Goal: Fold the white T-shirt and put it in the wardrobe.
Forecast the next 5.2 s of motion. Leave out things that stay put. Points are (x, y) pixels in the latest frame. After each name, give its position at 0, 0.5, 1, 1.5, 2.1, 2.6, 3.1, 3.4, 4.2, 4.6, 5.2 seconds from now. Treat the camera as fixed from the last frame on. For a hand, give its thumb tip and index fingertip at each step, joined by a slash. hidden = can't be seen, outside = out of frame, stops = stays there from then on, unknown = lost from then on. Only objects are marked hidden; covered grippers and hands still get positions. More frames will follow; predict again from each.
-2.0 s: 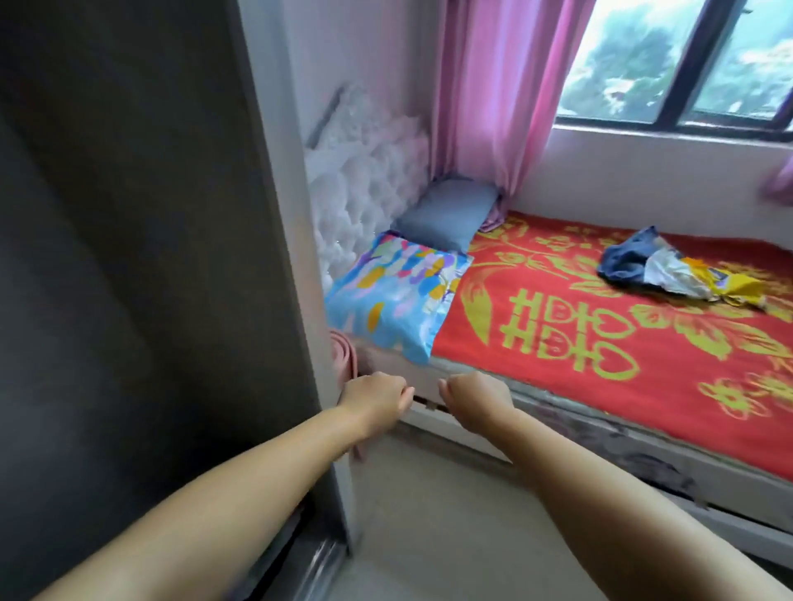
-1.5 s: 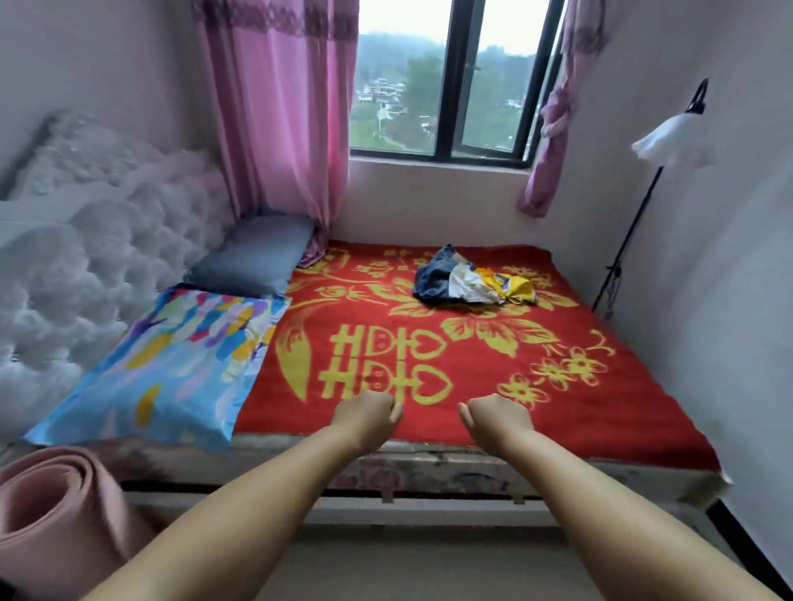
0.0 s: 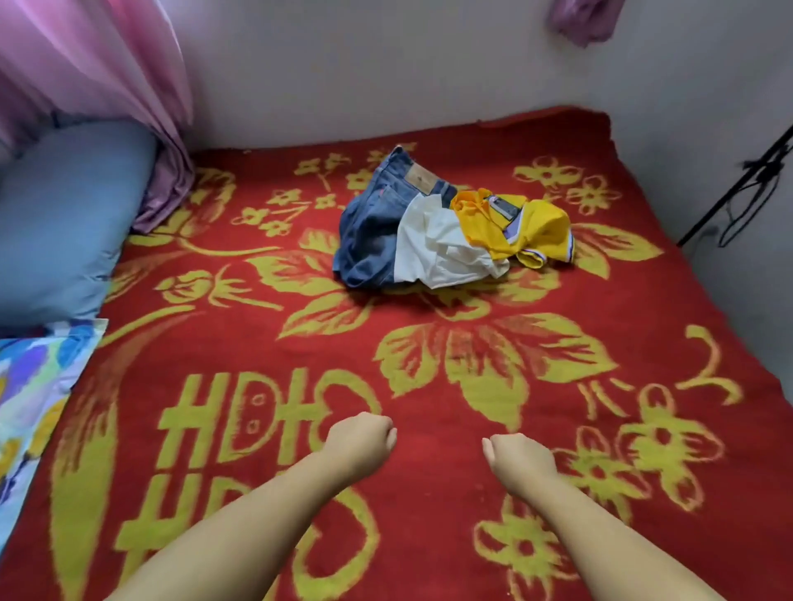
white T-shirt: (440, 245) (440, 245) (443, 262) (407, 360) (337, 287) (383, 361) (289, 285) (168, 349) (177, 331) (313, 304) (356, 386)
left hand: (392, 420)/(378, 440) (412, 325)/(423, 303) (426, 298)/(428, 296) (380, 413)/(374, 418) (111, 129)/(138, 144) (89, 70)/(159, 48) unknown
right hand: (485, 430)/(494, 449) (446, 398)/(446, 385) (449, 401)/(449, 386) (439, 409)/(452, 379) (428, 112)/(421, 148) unknown

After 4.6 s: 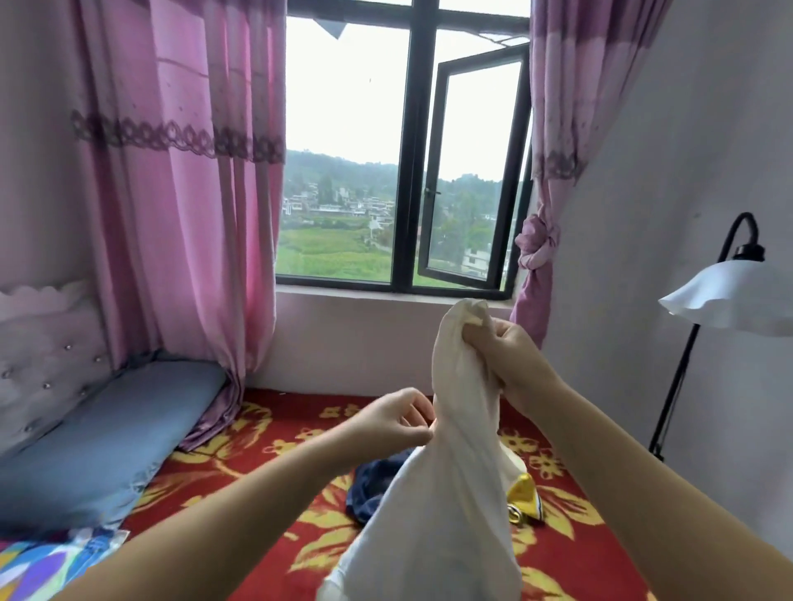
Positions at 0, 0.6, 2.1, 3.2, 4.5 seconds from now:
white T-shirt: (449, 483) (466, 510) (382, 467) (391, 471) (338, 440)
left hand: (431, 434)/(434, 418) (464, 393)/(487, 394) (292, 326)/(295, 336) (414, 345)/(430, 348) (331, 300)/(314, 297)
right hand: (456, 322)/(457, 339) (441, 365)/(441, 367) (463, 353)/(480, 370) (425, 379)/(403, 354) (401, 325)/(396, 333)

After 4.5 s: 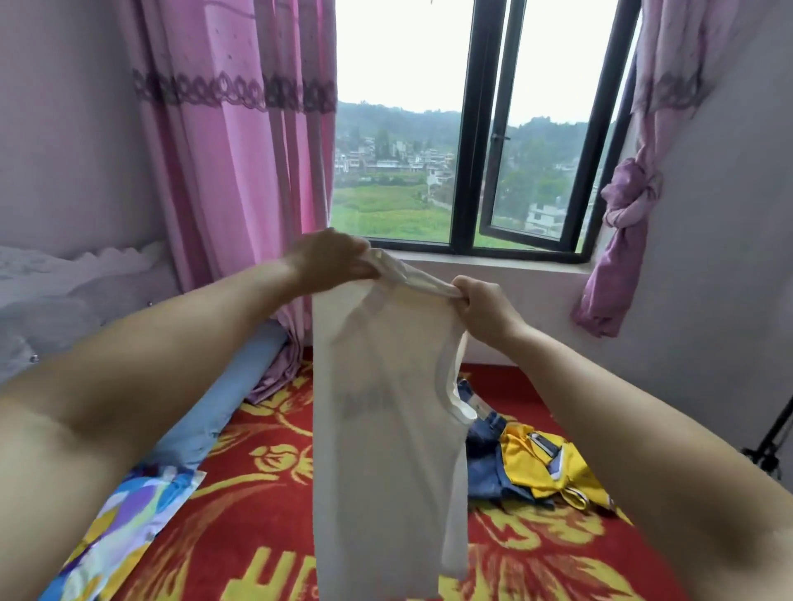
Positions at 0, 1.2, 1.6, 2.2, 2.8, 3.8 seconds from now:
white T-shirt: (388, 427) outside outside outside outside outside
left hand: (381, 268)/(363, 264) outside outside outside outside outside
right hand: (464, 299)/(458, 309) outside outside outside outside outside

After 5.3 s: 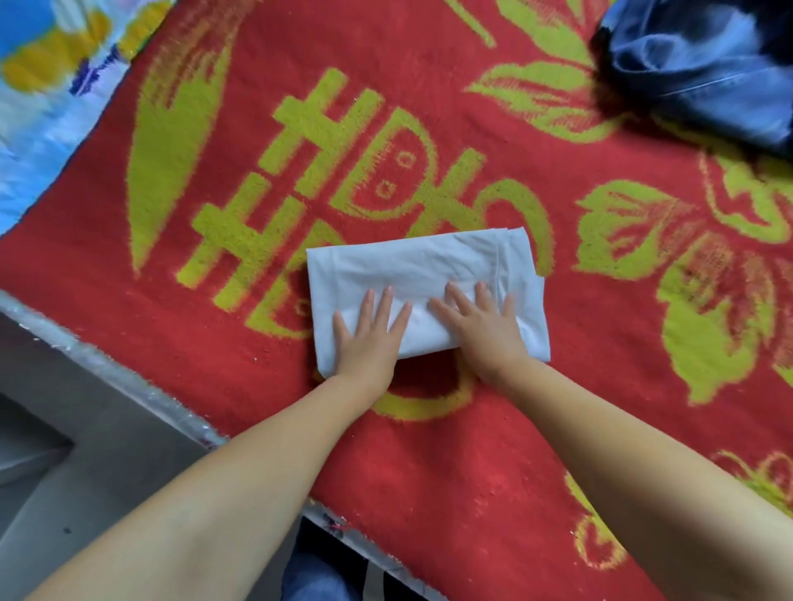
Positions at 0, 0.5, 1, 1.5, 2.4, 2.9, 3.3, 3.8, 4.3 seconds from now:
white T-shirt: (425, 291) (409, 220) hidden hidden hidden outside outside outside outside
left hand: (375, 346)/(405, 294) (318, 239)/(381, 171) unknown
right hand: (461, 323)/(432, 291) (518, 227)/(461, 219) unknown

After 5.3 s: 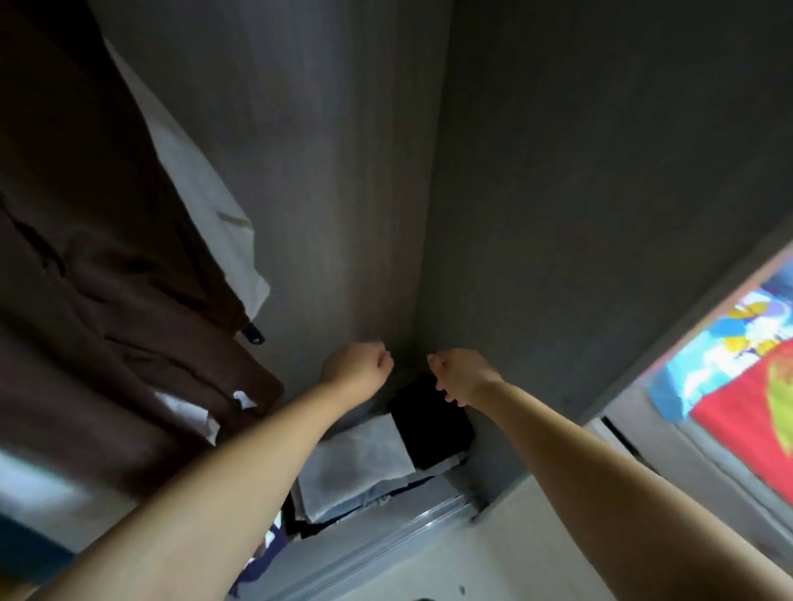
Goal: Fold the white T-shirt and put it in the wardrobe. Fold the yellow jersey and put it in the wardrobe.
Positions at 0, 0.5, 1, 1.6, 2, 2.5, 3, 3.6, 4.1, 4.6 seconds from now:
left hand: (387, 349)/(379, 365) (736, 490)/(705, 490) outside outside outside outside outside outside outside outside
right hand: (429, 353)/(435, 373) outside outside outside outside outside outside outside outside outside

